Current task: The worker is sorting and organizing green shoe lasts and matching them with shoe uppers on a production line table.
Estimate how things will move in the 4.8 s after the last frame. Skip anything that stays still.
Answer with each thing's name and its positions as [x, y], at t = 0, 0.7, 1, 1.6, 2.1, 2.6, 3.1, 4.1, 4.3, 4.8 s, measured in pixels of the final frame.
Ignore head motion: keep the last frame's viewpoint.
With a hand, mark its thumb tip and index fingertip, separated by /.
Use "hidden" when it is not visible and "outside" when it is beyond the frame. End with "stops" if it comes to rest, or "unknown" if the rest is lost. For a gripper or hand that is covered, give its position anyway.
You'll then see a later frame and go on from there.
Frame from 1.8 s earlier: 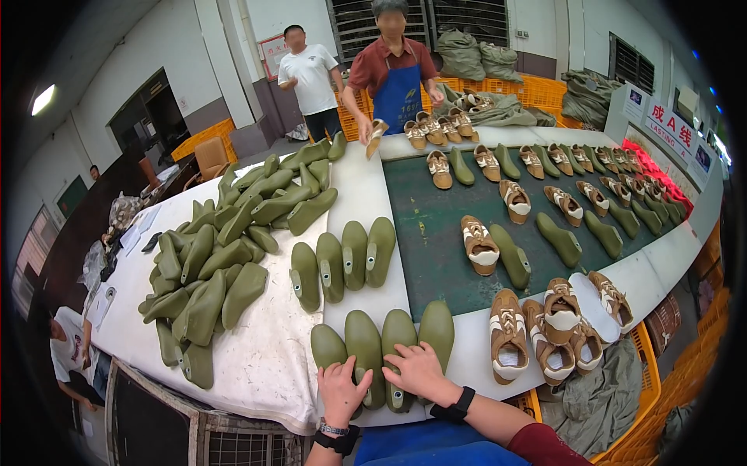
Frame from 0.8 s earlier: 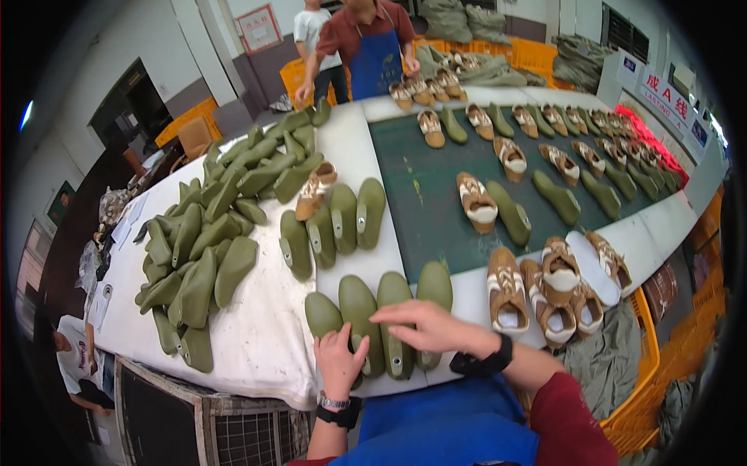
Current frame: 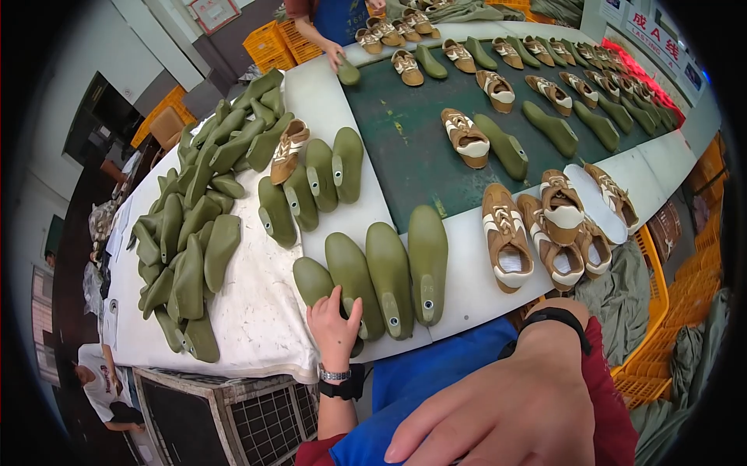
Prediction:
green shoe last: [427, 263] [426, 246] [426, 181] [450, 173] stops
brown and white shoe upper: [507, 236] [507, 236] [507, 236] [512, 231] [494, 205] [438, 113] [377, 137] [396, 127] stops
brown and white shoe upper: [288, 150] [288, 150] [288, 150] [288, 150] [288, 150] [288, 150] [288, 150] [297, 148] [287, 140] [373, 183]
left hand: [357, 303]/[339, 290] [354, 302]/[336, 290] [355, 302]/[337, 289] [350, 302]/[333, 290] [349, 302]/[333, 290] [358, 305]/[338, 291] [365, 310]/[343, 296] [372, 312]/[349, 296] [371, 309]/[347, 295] [348, 303]/[331, 290]
right hand: outside [418, 280]/[417, 264] [437, 200]/[427, 176] [488, 291]/[492, 275] [541, 224]/[528, 231] [496, 90]/[479, 109] [384, 141]/[390, 137] [287, 176]/[287, 170] [287, 151]/[285, 149] [459, 150]/[444, 151]

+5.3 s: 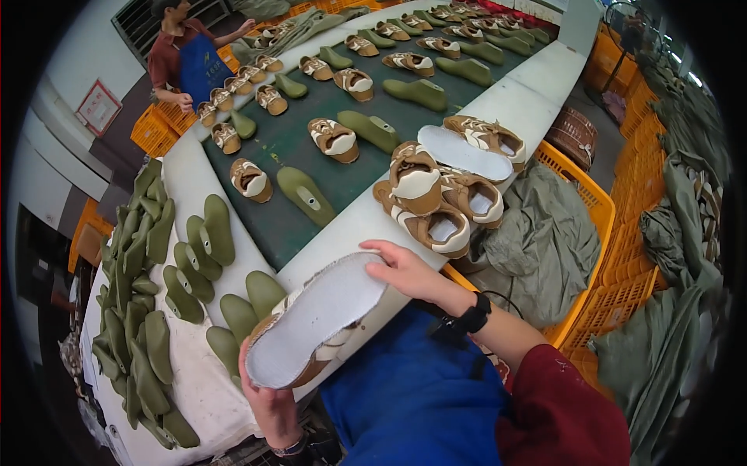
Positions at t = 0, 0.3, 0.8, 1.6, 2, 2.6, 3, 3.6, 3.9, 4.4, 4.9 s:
green shoe last: [266, 294] [266, 294] [266, 294] [255, 321] [277, 312] [283, 300] stops
green shoe last: [240, 318] [240, 318] [240, 318] [244, 334] [257, 318] [264, 304] stops
green shoe last: [225, 349] [225, 349] [225, 349] [229, 356] [239, 342] [250, 336] stops
green shoe last: [179, 428] [179, 428] [179, 428] [179, 428] [179, 428] [183, 422] [192, 419] [224, 350] stops
green shoe last: [146, 381] [146, 381] [146, 381] [146, 381] [146, 381] [146, 381] [146, 381] [146, 381] [168, 404] [205, 376] [205, 376]
green shoe last: [158, 346] [158, 346] [158, 346] [158, 346] [158, 346] [158, 346] [158, 346] [158, 346] [158, 346] [158, 346] [166, 322]
brown and white shoe upper: [315, 320] [348, 261] [339, 278] [345, 268] stops
brown and white shoe upper: [414, 177] [408, 176] [371, 243] [385, 239] stops
left hand: [271, 380]/[256, 345] [371, 321]/[357, 285] [369, 326]/[360, 299] [256, 363]/[231, 358] [252, 347]/[234, 344] [183, 424]/[175, 429] [203, 424]/[198, 429] [187, 387]/[170, 390] [182, 415]/[177, 423] [207, 373]/[208, 377] [185, 333]/[174, 341]
right hand: [370, 265]/[362, 250] [414, 219]/[411, 190] [398, 279]/[395, 252] [270, 377]/[246, 361] [259, 353]/[247, 336] [268, 340]/[260, 329] [265, 344]/[258, 333] stops

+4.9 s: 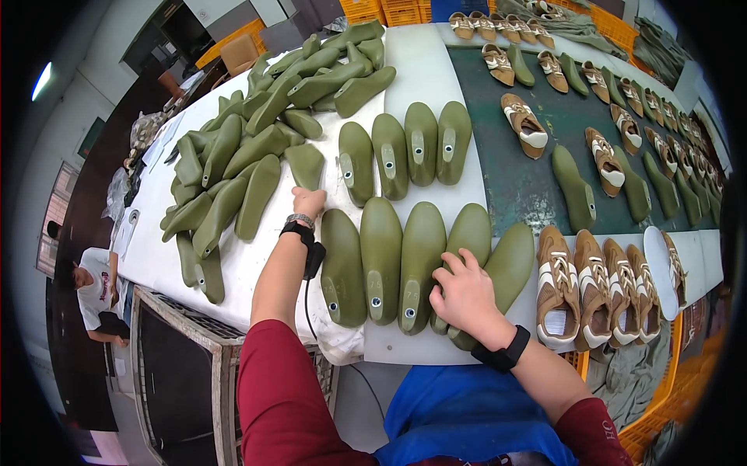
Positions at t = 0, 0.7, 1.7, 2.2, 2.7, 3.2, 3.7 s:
green shoe last: [305, 169] [312, 174] [338, 173] stops
green shoe last: [258, 196] hidden [285, 192] [310, 187] stops
green shoe last: [222, 216] [222, 216] [222, 216] [241, 215] [246, 212] [282, 248] [310, 268]
left hand: [320, 195]/[296, 192] [296, 137]/[276, 123] [293, 209]/[268, 193] [250, 231]/[228, 213] [248, 237]/[231, 218] [289, 253]/[280, 254] [291, 241]/[289, 240]

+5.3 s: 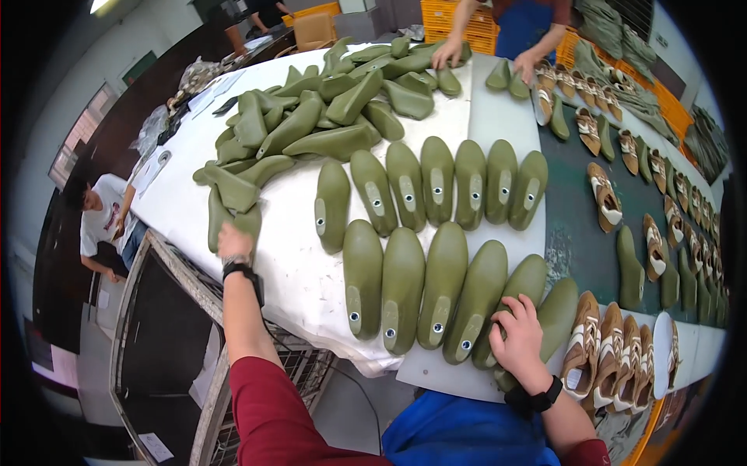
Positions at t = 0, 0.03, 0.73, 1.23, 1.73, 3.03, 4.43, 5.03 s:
green shoe last: [552, 323] [552, 323] [552, 323] [552, 323] [553, 330] [587, 244] stops
green shoe last: [246, 227] [243, 233] [323, 281] stops
brown and white shoe upper: [580, 345] [580, 345] [580, 345] [580, 345] [580, 345] [580, 365] [569, 203] [615, 224]
left hand: [244, 232]/[227, 226] [243, 236]/[227, 230] [325, 297]/[302, 290] [382, 286]/[362, 264] [503, 328]/[504, 299] [488, 325]/[492, 293] [482, 314]/[477, 296] [468, 300]/[466, 284]
right hand: [499, 328]/[500, 321] [498, 328]/[499, 321] [488, 319]/[492, 309] [495, 363]/[514, 332] [552, 358]/[550, 332] [552, 418]/[555, 401] [569, 220]/[570, 205] [654, 362]/[655, 346]

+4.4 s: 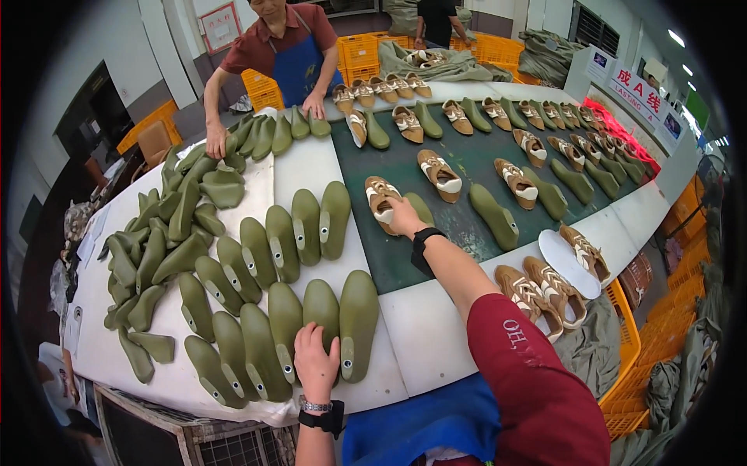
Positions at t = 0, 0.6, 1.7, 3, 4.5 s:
brown and white shoe upper: [384, 204] [429, 205] stops
brown and white shoe upper: [568, 263] [570, 258] [504, 252] [448, 326] [469, 317]
brown and white shoe upper: [586, 253] [586, 253] [586, 253] [589, 257] [432, 326]
left hand: [334, 341]/[320, 329] [320, 335]/[311, 324] [396, 346]/[385, 313] [435, 347]/[405, 324] [412, 355]/[398, 324]
right hand: [391, 219]/[387, 205] [549, 283]/[540, 269] [534, 308]/[556, 278] [594, 292]/[601, 277] [450, 347]/[447, 331]

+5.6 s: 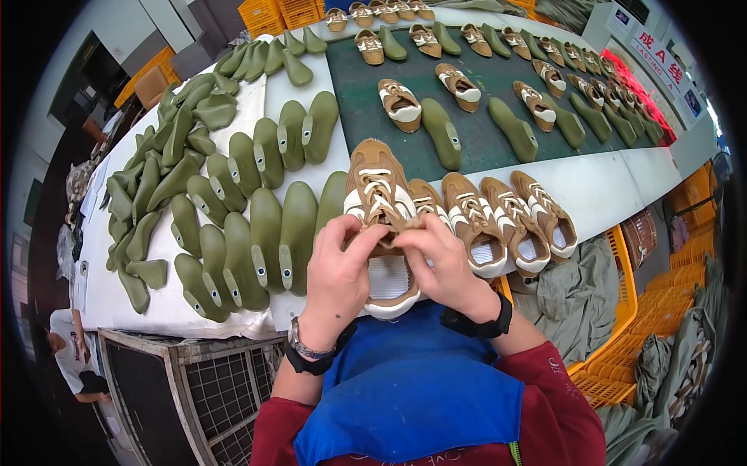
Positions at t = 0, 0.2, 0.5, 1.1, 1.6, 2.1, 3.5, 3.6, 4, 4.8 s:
green shoe last: [330, 210] [330, 210] [330, 210] [330, 210] [330, 210] [330, 210] [340, 224] stops
brown and white shoe upper: [383, 221] [386, 230] [392, 236] [486, 205] [544, 214] stops
left hand: [362, 249]/[375, 222] [370, 256]/[393, 230] [373, 263]/[386, 265] [394, 273]/[384, 237] [401, 276]/[401, 248] [332, 252]/[318, 228] [327, 251]/[320, 245] stops
right hand: [409, 251]/[398, 242] [413, 246]/[417, 224] [425, 236]/[437, 207] [511, 204]/[520, 175] [564, 218]/[563, 198] [456, 249]/[451, 236] [339, 269]/[336, 252] stops

